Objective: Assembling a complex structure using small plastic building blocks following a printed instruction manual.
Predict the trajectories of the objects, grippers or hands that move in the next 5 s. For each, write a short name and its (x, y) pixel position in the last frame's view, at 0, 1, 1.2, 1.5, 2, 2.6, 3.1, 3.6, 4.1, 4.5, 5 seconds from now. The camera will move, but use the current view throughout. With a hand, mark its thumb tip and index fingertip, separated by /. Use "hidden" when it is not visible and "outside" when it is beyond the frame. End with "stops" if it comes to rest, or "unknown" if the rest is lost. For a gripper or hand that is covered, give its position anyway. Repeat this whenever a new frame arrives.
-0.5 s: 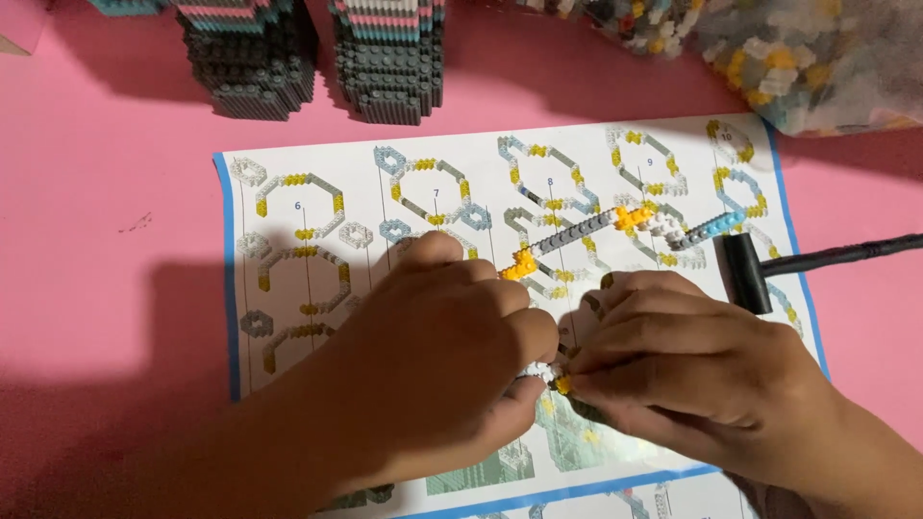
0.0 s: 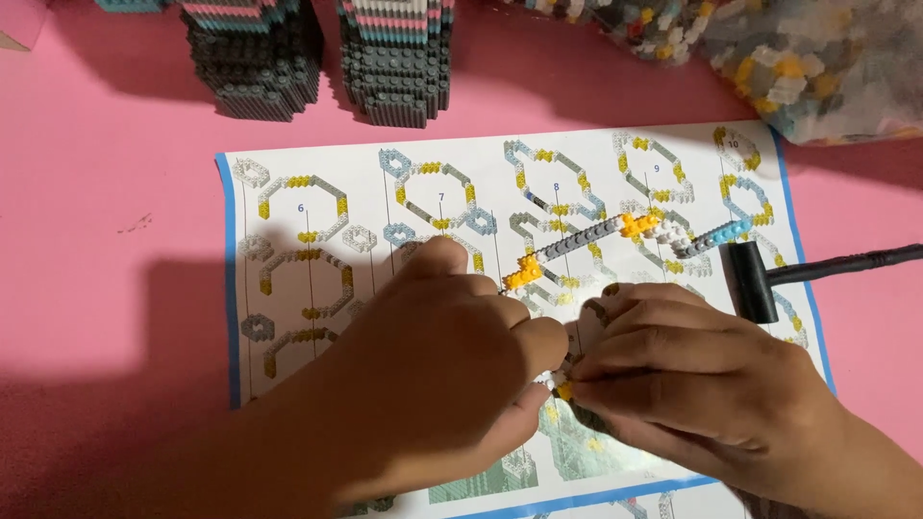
left hand: (519, 391)/(510, 375) (525, 390)/(520, 368) (523, 391)/(520, 372) (523, 390)/(519, 371) (521, 388)/(527, 359) (516, 385)/(517, 370) (523, 391)/(517, 371) (527, 383)/(520, 363) (524, 381)/(517, 367) (530, 380)/(522, 362) (529, 384)/(534, 351)
right hand: (577, 423)/(570, 403) (577, 422)/(569, 394) (581, 419)/(574, 396) (580, 420)/(568, 398) (578, 421)/(559, 395) (579, 428)/(559, 391) (583, 409)/(571, 385) (584, 421)/(574, 391) (581, 420)/(569, 393) (581, 416)/(563, 394) (577, 419)/(557, 386)

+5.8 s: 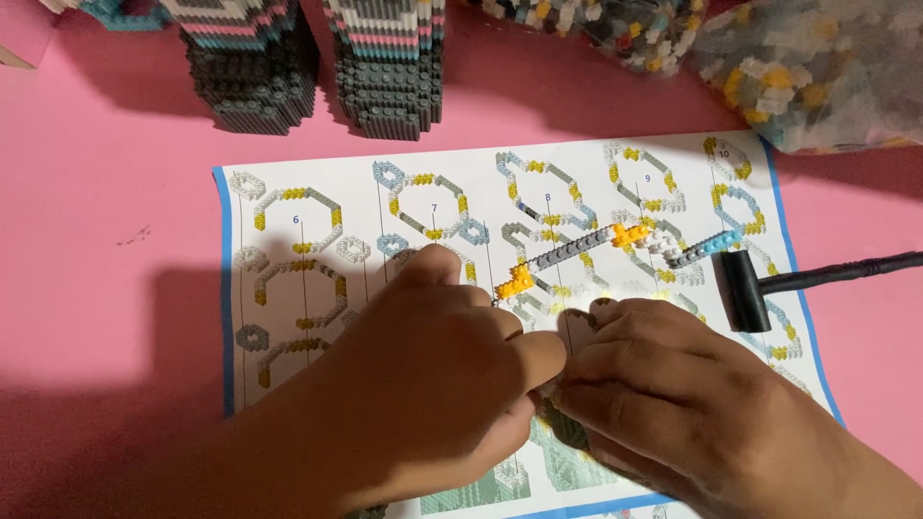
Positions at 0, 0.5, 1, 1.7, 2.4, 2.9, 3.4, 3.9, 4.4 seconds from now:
small black mallet: (800, 280) (800, 280) (795, 266) (674, 352) (652, 359) (671, 361) (653, 352) (653, 362) (684, 384)
left hand: (508, 394)/(513, 377) (514, 393)/(517, 370) (550, 411)/(496, 366) (534, 380)/(488, 374) (485, 384)/(466, 396) (493, 389)/(463, 391) (496, 385)/(470, 388) (484, 387)/(472, 393) (489, 390)/(477, 401)
right hand: (562, 432)/(535, 387) (644, 444)/(621, 364) (871, 284)/(861, 236) (784, 343)/(760, 334) (760, 346)/(746, 343) (768, 346)/(744, 337) (758, 352)/(749, 358) (762, 346)/(744, 339) (776, 359)/(744, 341)

